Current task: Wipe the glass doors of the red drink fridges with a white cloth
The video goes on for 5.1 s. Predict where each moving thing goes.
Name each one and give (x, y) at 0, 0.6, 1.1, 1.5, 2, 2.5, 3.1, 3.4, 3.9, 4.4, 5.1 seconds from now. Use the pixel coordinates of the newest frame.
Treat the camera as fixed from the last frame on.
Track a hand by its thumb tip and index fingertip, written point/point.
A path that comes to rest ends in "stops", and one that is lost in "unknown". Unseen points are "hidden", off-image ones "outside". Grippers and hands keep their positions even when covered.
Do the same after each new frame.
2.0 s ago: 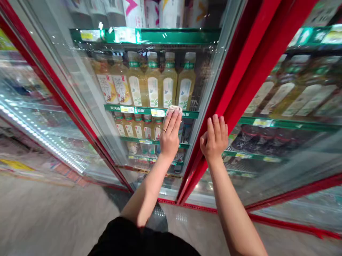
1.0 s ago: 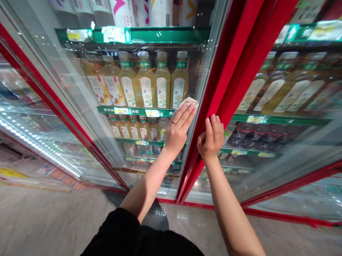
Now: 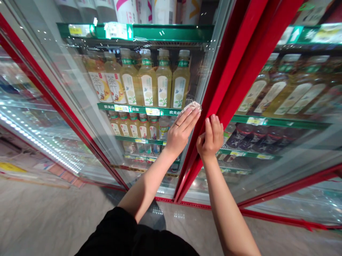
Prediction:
white cloth: (191, 109) (190, 118) (188, 120) (184, 113) (181, 111) (177, 108) (171, 115) (161, 111) (157, 108) (149, 107) (147, 117)
left hand: (186, 127)/(199, 112) (186, 132)/(198, 122) (182, 135)/(196, 123) (178, 130)/(191, 116) (176, 129)/(186, 114) (173, 126)/(182, 111) (167, 131)/(177, 118) (160, 128)/(165, 113) (155, 125)/(160, 110) (147, 124)/(152, 110) (144, 131)/(149, 119)
right hand: (207, 135)/(207, 117) (208, 135)/(206, 117) (209, 136)/(207, 117) (208, 135)/(207, 117) (208, 136)/(207, 120) (202, 137)/(208, 119) (183, 135)/(185, 119) (182, 134)/(185, 119) (183, 134)/(186, 118) (174, 133)/(179, 116) (161, 132)/(164, 117)

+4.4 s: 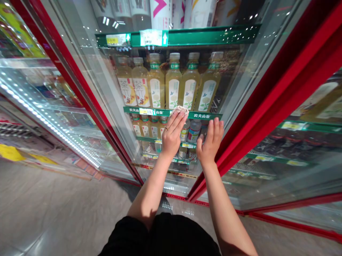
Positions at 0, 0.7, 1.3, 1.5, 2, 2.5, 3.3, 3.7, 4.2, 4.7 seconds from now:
white cloth: (181, 113) (176, 122) (168, 125) (163, 114) (159, 118) (150, 117) (147, 121) (138, 112) (135, 114) (128, 111)
left hand: (176, 129)/(185, 116) (172, 136)/(181, 125) (166, 136)/(173, 124) (162, 129)/(164, 115) (159, 131)/(163, 118) (151, 130)/(153, 116) (146, 133)/(150, 123) (138, 126)/(140, 114) (135, 128)/(136, 116) (131, 125)/(130, 113)
right hand: (201, 137)/(211, 121) (186, 135)/(193, 121) (185, 136)/(191, 122) (185, 136)/(191, 123) (185, 137)/(189, 123) (187, 136)/(192, 123) (158, 135)/(156, 122) (159, 135)/(158, 123) (161, 135)/(159, 121) (147, 132)/(143, 118)

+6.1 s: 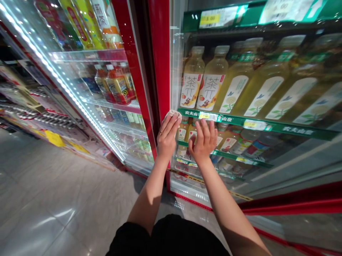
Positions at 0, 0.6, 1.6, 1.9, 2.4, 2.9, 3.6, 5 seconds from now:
white cloth: (174, 117) (166, 113) (175, 126) (169, 124) (171, 120) (171, 119) (186, 126) (192, 127)
left hand: (172, 130)/(180, 120) (168, 128)/(169, 116) (176, 138)/(179, 129) (171, 135)/(173, 126) (172, 133)/(174, 123) (171, 132)/(174, 122) (183, 137)/(190, 128) (193, 138)/(200, 128)
right hand: (193, 138)/(194, 122) (195, 137)/(196, 123) (198, 136)/(198, 122) (198, 136)/(197, 122) (199, 139)/(197, 123) (199, 137)/(197, 123) (210, 144)/(207, 128) (220, 147)/(225, 132)

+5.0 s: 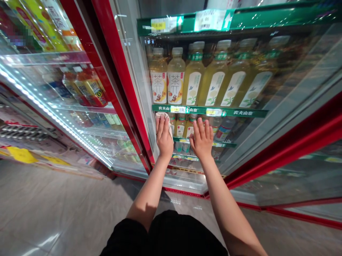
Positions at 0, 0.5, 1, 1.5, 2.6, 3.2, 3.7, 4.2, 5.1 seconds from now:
white cloth: (162, 119) (168, 121) (174, 119) (180, 117) (191, 121) (203, 118) (204, 118) (204, 118) (207, 123)
left hand: (166, 130)/(167, 119) (171, 131)/(174, 120) (177, 131)/(179, 119) (183, 129)/(188, 117) (191, 131)/(197, 117) (201, 130)/(212, 118) (201, 131)/(213, 120) (201, 130)/(213, 118) (207, 134)/(217, 123)
right hand: (191, 135)/(192, 121) (191, 135)/(190, 121) (207, 137)/(214, 122) (205, 135)/(214, 120) (213, 134)/(223, 117) (213, 135)/(226, 121) (214, 134)/(226, 121) (213, 133)/(226, 120) (231, 138)/(243, 124)

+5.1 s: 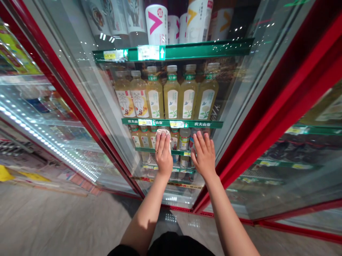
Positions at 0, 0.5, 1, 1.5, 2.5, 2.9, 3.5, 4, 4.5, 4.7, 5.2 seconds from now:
white cloth: (163, 136) (165, 135) (169, 136) (174, 136) (187, 133) (207, 133) (208, 131) (217, 134) (217, 135) (226, 133) (224, 138)
left hand: (166, 146)/(168, 136) (168, 145)/(171, 135) (172, 146)/(175, 136) (178, 147)/(182, 137) (190, 145)/(195, 135) (204, 146)/(218, 136) (209, 143)/(220, 132) (214, 148)/(229, 136) (214, 149)/(228, 138) (221, 149)/(237, 138) (220, 152)/(236, 142)
right hand: (193, 149)/(194, 136) (192, 149)/(194, 136) (205, 151)/(209, 137) (206, 152)/(206, 139) (237, 151)/(241, 143) (243, 152)/(249, 145) (242, 153)/(238, 142) (243, 153)/(242, 143) (244, 154)/(242, 145) (243, 154)/(233, 145) (246, 155)/(244, 147)

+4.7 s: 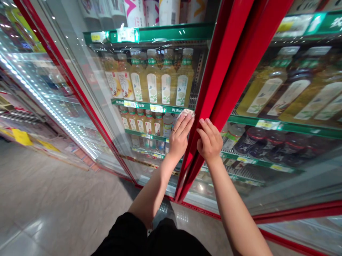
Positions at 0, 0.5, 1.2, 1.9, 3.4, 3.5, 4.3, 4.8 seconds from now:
white cloth: (188, 115) (187, 121) (176, 128) (154, 111) (127, 106) (130, 107) (119, 109) (113, 108)
left hand: (184, 131)/(192, 119) (184, 134)/(192, 124) (172, 138)/(179, 128) (155, 124)/(156, 112) (129, 119)/(126, 107) (131, 119)/(128, 108) (121, 119)/(118, 109) (115, 120)/(112, 109)
right hand: (200, 137)/(193, 127) (203, 138)/(196, 127) (191, 149)/(191, 133) (175, 138)/(181, 126) (151, 136)/(160, 126) (151, 136)/(160, 126) (153, 136)/(162, 127) (145, 136)/(149, 126)

